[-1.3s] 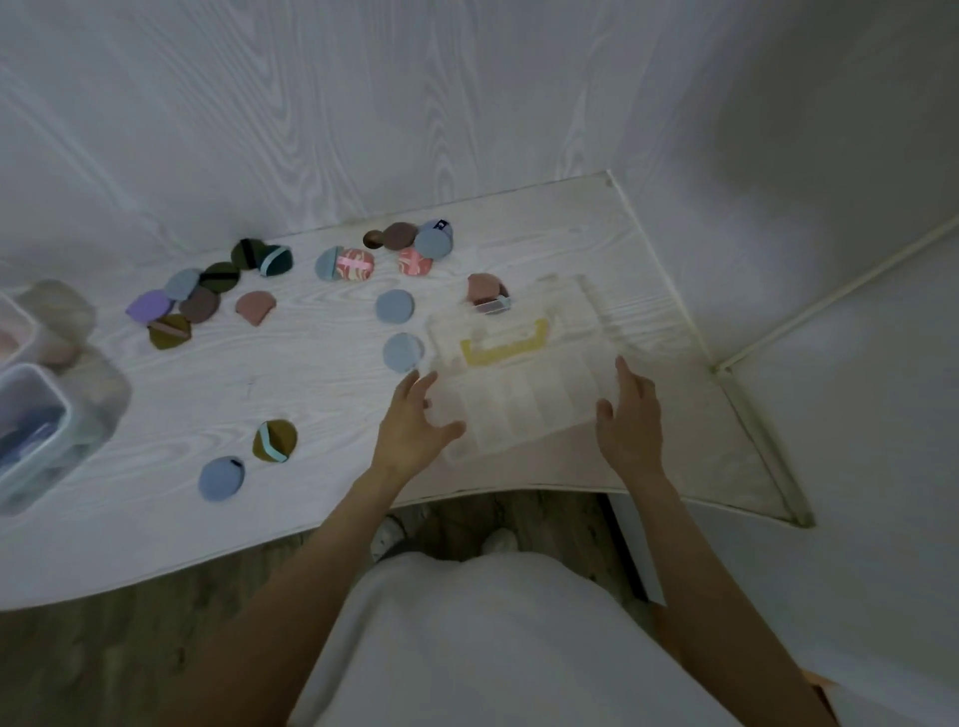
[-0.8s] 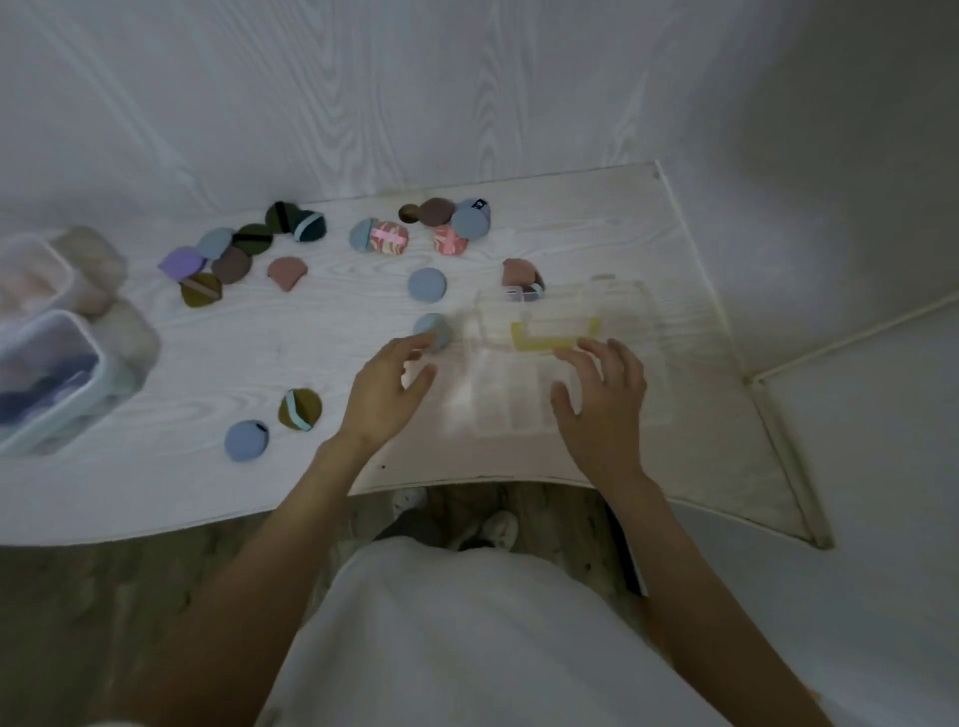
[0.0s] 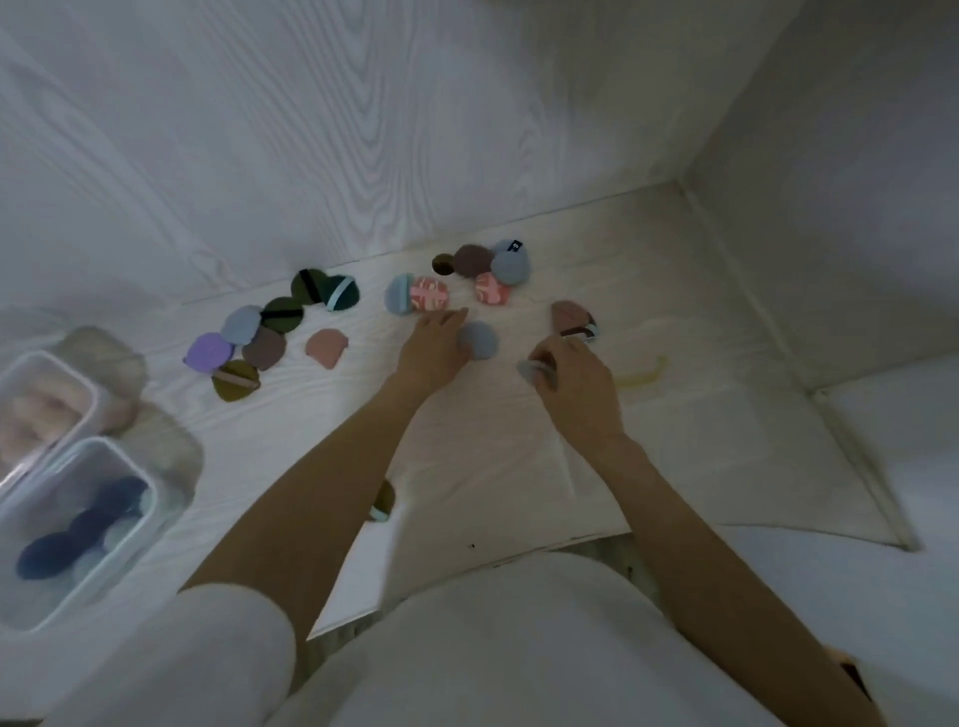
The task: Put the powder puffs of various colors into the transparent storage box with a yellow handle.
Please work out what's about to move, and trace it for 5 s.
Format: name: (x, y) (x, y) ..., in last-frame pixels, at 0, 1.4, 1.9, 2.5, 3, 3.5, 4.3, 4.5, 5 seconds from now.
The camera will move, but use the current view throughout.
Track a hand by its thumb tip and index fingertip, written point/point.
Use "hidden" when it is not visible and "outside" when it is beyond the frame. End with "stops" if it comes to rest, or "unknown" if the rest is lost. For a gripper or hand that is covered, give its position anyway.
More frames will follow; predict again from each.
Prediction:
round blue powder puff: (478, 340) (567, 473) (533, 476) (485, 457) (481, 455) (464, 442) (514, 456) (521, 466) hidden
round pale blue powder puff: (533, 370) (617, 451) (542, 472) (491, 452) (487, 456) (470, 438) (521, 452) (528, 463) hidden
round gray-blue powder puff: (509, 268) (509, 268) (509, 268) (509, 268) (509, 268) (507, 267) (526, 380) (526, 422) (521, 444)
left hand: (467, 341)/(459, 308) (542, 467)/(564, 466) (513, 471)/(523, 474) (478, 458)/(478, 443) (487, 471)/(480, 442) (472, 436)/(478, 424) (504, 443)/(514, 435) (505, 458)/(521, 439) (505, 468)/(511, 446)
right hand: (537, 369)/(542, 366) (625, 454)/(634, 446) (540, 465)/(557, 471) (496, 453)/(506, 459) (507, 443)/(504, 443) (517, 280)/(507, 253) (538, 380)/(540, 365) (532, 433)/(537, 426) (531, 452)/(545, 458)

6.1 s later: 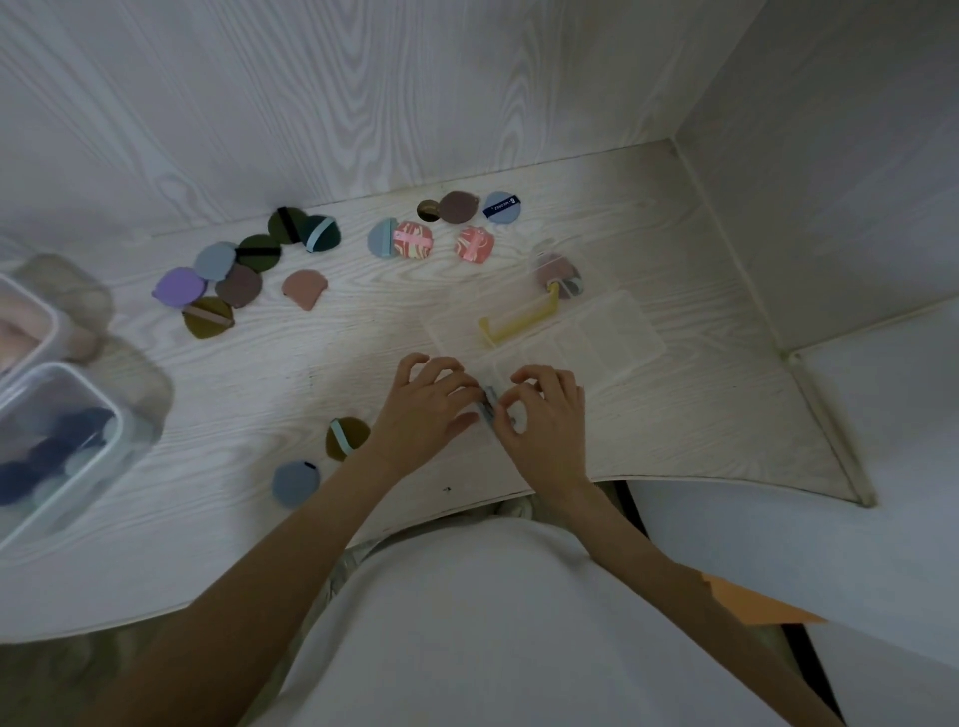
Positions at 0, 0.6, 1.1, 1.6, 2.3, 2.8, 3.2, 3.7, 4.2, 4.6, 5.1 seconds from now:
round gray-blue powder puff: (493, 405) (488, 405) (498, 421) (454, 385) (454, 385) hidden hidden hidden hidden hidden hidden
blue puff with navy ribbon: (502, 207) (502, 207) (502, 207) (502, 207) (495, 216) (473, 366) (468, 388) (473, 386) stops
blue puff with light blue ribbon: (382, 237) (382, 237) (382, 237) (382, 237) (382, 237) (382, 237) (382, 237) (382, 237) (374, 242) (353, 237) (555, 338)
gray-blue teardrop puff: (214, 261) (214, 261) (214, 261) (214, 261) (214, 261) (214, 261) (214, 261) (214, 261) (222, 256) (223, 258) (497, 350)
left hand: (467, 412)/(474, 394) (470, 409)/(479, 392) (506, 435)/(489, 406) (445, 416)/(441, 371) (456, 400)/(441, 363) (477, 424)/(457, 383) (476, 422)/(458, 386) (405, 368)/(409, 346) (207, 266)/(200, 239) (202, 261)/(203, 249) (493, 344)/(497, 343)
right hand: (502, 399)/(507, 404) (504, 420)/(505, 407) (512, 421)/(515, 422) (487, 325)/(480, 317) (493, 226)/(490, 214) (473, 375)/(477, 366) (475, 378)/(485, 399) (474, 372)/(471, 368) (375, 230)/(364, 203) (362, 228)/(365, 228) (568, 343)/(574, 336)

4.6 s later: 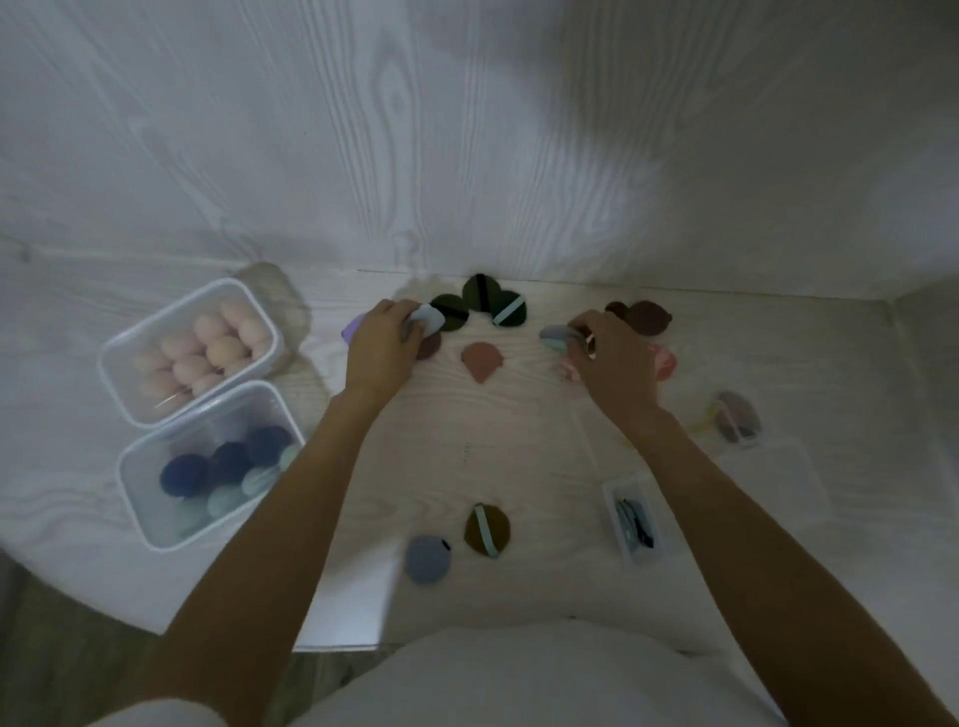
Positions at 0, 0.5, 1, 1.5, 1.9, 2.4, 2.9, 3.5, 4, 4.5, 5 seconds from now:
blue puff with light blue ribbon: (560, 337) (757, 519) (711, 514) (654, 522) (652, 517) (648, 521) hidden hidden hidden hidden hidden
gray-blue teardrop puff: (427, 318) (688, 508) (643, 526) (653, 523) (649, 529) (649, 529) hidden hidden hidden hidden hidden
round blue puff with dark tab: (427, 558) hidden hidden hidden (432, 550) (538, 545) (692, 515) (675, 527) (669, 528) stops
coral pink patterned puff: (661, 361) (661, 361) (661, 361) (661, 361) (661, 361) (661, 361) (661, 361) (661, 361) (661, 361) (661, 361) (635, 365)
left hand: (414, 320)/(415, 306) (693, 507)/(695, 505) (647, 517)/(648, 518) (659, 519)/(661, 510) (447, 551)/(440, 515) (534, 542)/(538, 534) (685, 508)/(686, 504) (683, 517)/(683, 515) (662, 522)/(659, 512) (504, 406)/(510, 396) (562, 357)/(574, 322)
right hand: (574, 334)/(575, 332) (777, 534)/(784, 527) (720, 528)/(731, 527) (662, 533)/(670, 535) (668, 527)/(671, 522) (678, 530)/(676, 533) (664, 547)/(675, 539) (665, 548)/(676, 543) (685, 539)/(682, 534) (626, 424)/(627, 390) (637, 353)/(648, 333)

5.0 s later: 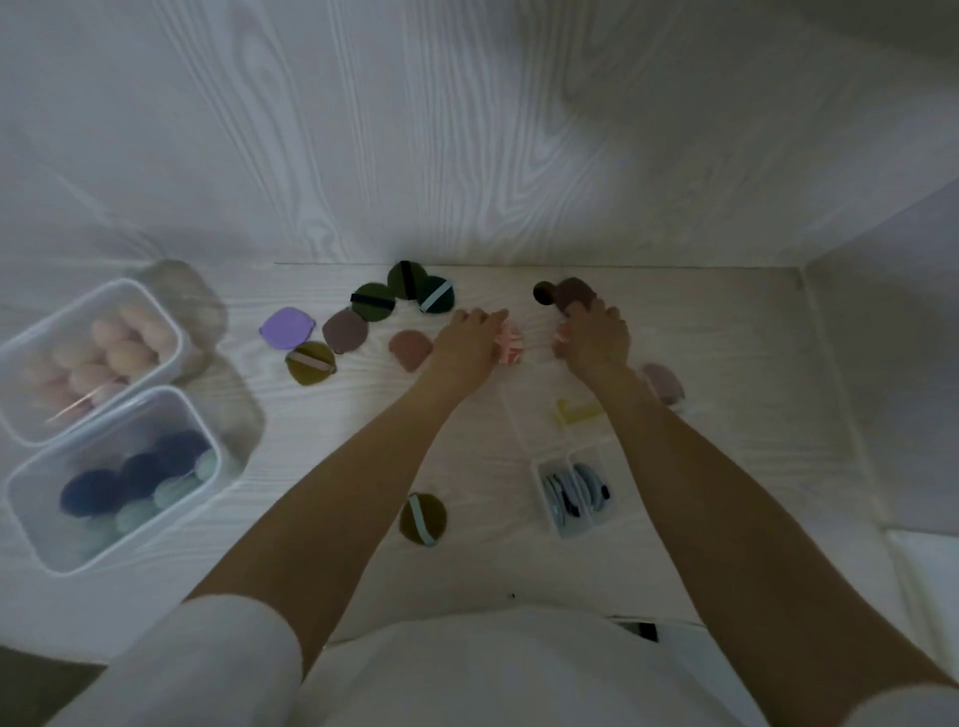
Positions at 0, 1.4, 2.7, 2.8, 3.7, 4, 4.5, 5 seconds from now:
transparent storage box with yellow handle: (626, 427) (626, 427) (626, 427) (626, 427) (626, 427) (626, 427) (626, 427) (584, 414)
pink and cream patterned puff: (508, 345) (621, 497) (607, 487) (608, 486) (610, 489) (612, 496) (555, 483) (555, 483)
coral pink patterned puff: (563, 342) (624, 491) (614, 485) (614, 484) (616, 489) (616, 495) (638, 504) (562, 481)
dusty pink fan-shaped puff: (409, 349) (409, 349) (617, 465) (613, 466) (609, 469) (615, 472) (617, 482) hidden
left hand: (490, 339)/(501, 303) (616, 488)/(607, 486) (623, 466)/(628, 462) (619, 462)/(623, 459) (614, 459)/(614, 460) (623, 468)/(629, 461) (606, 478)/(609, 472) (593, 478)/(568, 448)
right hand: (564, 330)/(575, 309) (620, 485)/(632, 487) (599, 497)/(611, 484) (599, 497)/(611, 484) (602, 497)/(609, 489) (600, 498)/(612, 481) (634, 486)/(636, 480) (702, 415)/(697, 398)

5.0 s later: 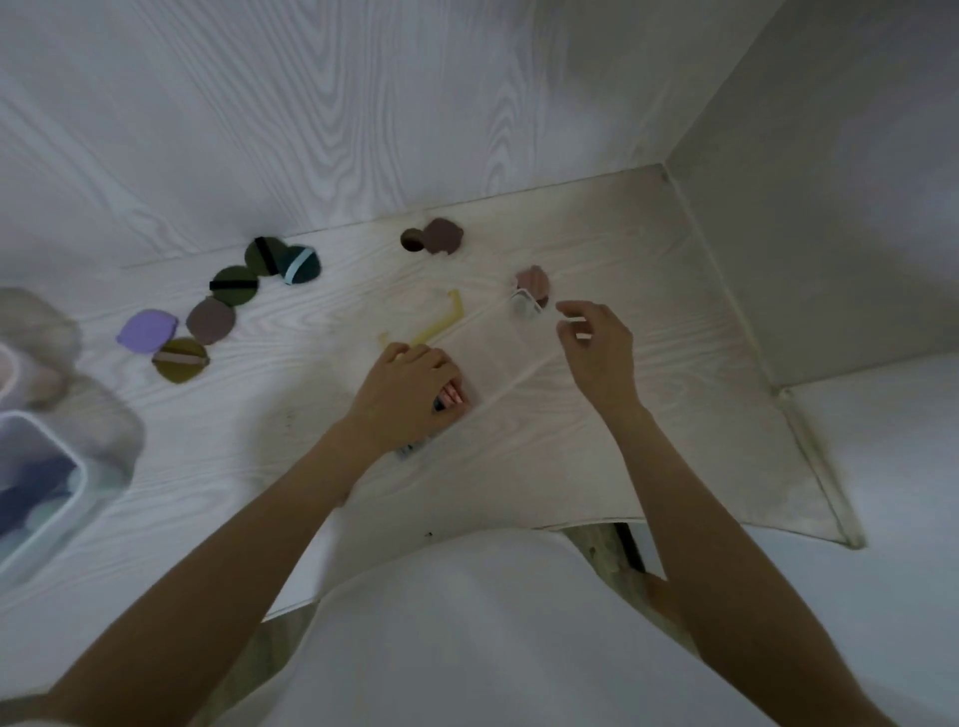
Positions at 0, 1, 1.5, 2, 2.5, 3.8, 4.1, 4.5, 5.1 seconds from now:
transparent storage box with yellow handle: (450, 345) (400, 355) stops
dusty rose powder puff: (532, 282) (451, 376) (426, 405) (407, 409) (407, 409) (407, 409) (407, 409) hidden hidden
brown puff with light blue ribbon: (527, 303) (527, 303) (527, 303) (527, 303) (523, 298) (520, 318) (487, 347) (464, 361) (433, 391)
brown teardrop puff: (442, 235) (442, 235) (442, 235) (442, 235) (442, 235) (461, 279) (416, 377) (424, 399) (427, 397)
left hand: (468, 403)/(450, 383) (444, 422)/(426, 393) (438, 426)/(420, 401) (428, 435)/(417, 397) (413, 295)/(421, 288) (460, 275)/(460, 267) (411, 376)/(416, 374) (407, 402)/(425, 392) (405, 404)/(410, 394)
right hand: (566, 320)/(561, 305) (456, 373)/(466, 370) (442, 401)/(444, 408) (440, 386)/(431, 370) (527, 297)/(521, 278) (527, 321)/(535, 305) (498, 354)/(501, 336) (466, 370)/(478, 347) (430, 413)/(441, 408)

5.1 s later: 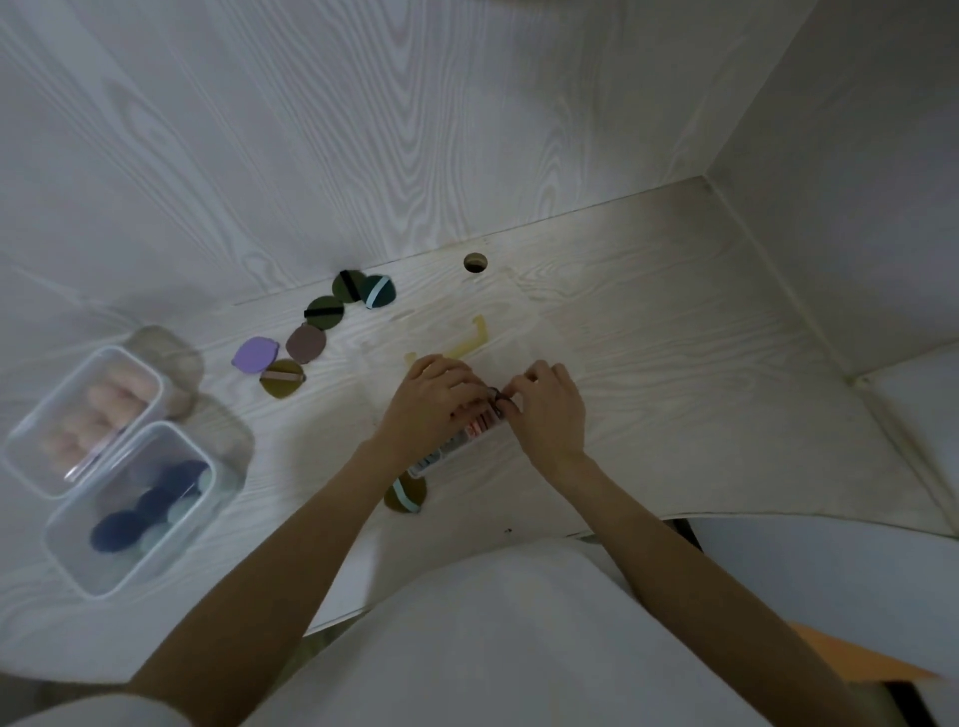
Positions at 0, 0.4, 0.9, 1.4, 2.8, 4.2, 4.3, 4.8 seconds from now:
transparent storage box with yellow handle: (469, 366) (469, 366) (469, 366) (447, 345) stops
brown puff with light blue ribbon: (499, 400) (495, 394) (489, 373) stops
brown teardrop puff: (493, 408) (491, 381) stops
mauve-brown teardrop puff: (306, 342) (306, 342) (306, 342) (306, 343) (480, 371) stops
olive green puff with black ribbon: (324, 312) (324, 312) (324, 312) (324, 312) (324, 312) (315, 309) (337, 291) (497, 344)
dark green puff with light blue ribbon: (378, 291) (378, 291) (378, 291) (378, 291) (378, 291) (385, 270) (445, 292) (566, 321)
left hand: (482, 403)/(485, 395) (386, 465)/(371, 446) (325, 409)/(312, 394) (296, 341)/(283, 333) (464, 360)/(474, 358) (305, 313)/(299, 309) (324, 301)/(321, 293) (494, 330)/(505, 330)
right hand: (503, 413)/(513, 406) (484, 406)/(502, 409) (463, 407)/(492, 394) (463, 388)/(485, 370) (490, 381)/(492, 375) (391, 276)/(391, 263) (451, 298)/(454, 285) (577, 325)/(578, 314)

